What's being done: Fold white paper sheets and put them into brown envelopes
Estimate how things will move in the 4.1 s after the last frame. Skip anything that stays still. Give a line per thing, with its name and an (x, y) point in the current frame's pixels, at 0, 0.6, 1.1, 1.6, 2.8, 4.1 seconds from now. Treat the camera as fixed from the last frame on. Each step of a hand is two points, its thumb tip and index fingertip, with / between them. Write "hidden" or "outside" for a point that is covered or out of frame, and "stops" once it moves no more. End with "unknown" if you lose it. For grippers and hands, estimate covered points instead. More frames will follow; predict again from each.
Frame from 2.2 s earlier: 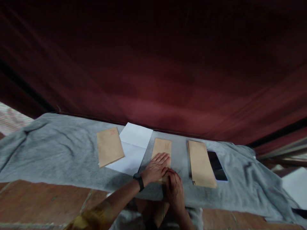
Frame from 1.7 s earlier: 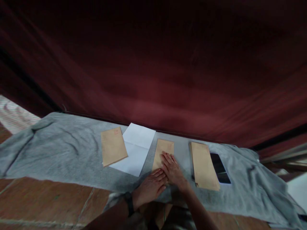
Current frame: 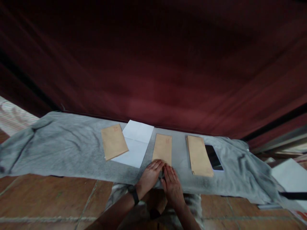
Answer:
brown envelope: (162, 153) (162, 153) (162, 153) (162, 153) (162, 153) (170, 158)
left hand: (158, 172)/(165, 164) (167, 159)/(170, 151) (170, 152)/(171, 144) (164, 169)/(166, 160) (159, 168)/(159, 156) (173, 152)/(174, 145)
right hand: (163, 180)/(163, 167) (163, 181)/(162, 170) (163, 180)/(162, 168) (164, 181)/(163, 171) (165, 183)/(168, 170) (171, 171)/(169, 177)

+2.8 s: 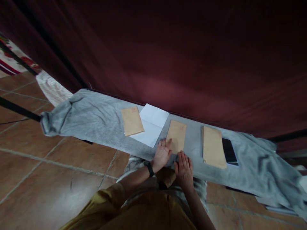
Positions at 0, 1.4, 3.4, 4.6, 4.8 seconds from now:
brown envelope: (176, 137) (183, 143) (215, 146) stops
white paper sheet: (151, 124) (151, 124) (174, 141) stops
left hand: (170, 151)/(171, 140) (185, 139)/(188, 132) (174, 153)/(175, 143) (175, 145)/(178, 138) (171, 161)/(177, 150)
right hand: (175, 163)/(179, 153) (182, 155)/(179, 159) (186, 153)/(187, 147) (186, 153)/(184, 150) (186, 154)/(184, 150)

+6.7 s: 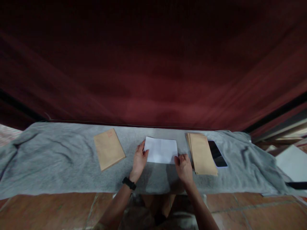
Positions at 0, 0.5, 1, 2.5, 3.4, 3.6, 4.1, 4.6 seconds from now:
left hand: (147, 150)/(145, 142) (155, 152)/(156, 143) (155, 152)/(154, 143) (156, 150)/(156, 141) (156, 163)/(158, 153) (153, 163)/(152, 154) (150, 154)/(150, 152) (152, 161)/(156, 159)
right hand: (177, 158)/(177, 160) (169, 154)/(169, 147) (162, 152)/(164, 143) (162, 152)/(163, 144) (164, 166)/(165, 156) (162, 170)/(164, 159) (167, 170)/(170, 159) unknown

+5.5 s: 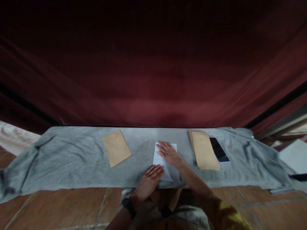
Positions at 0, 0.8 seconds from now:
right hand: (160, 153)/(156, 146) (181, 176)/(172, 167)

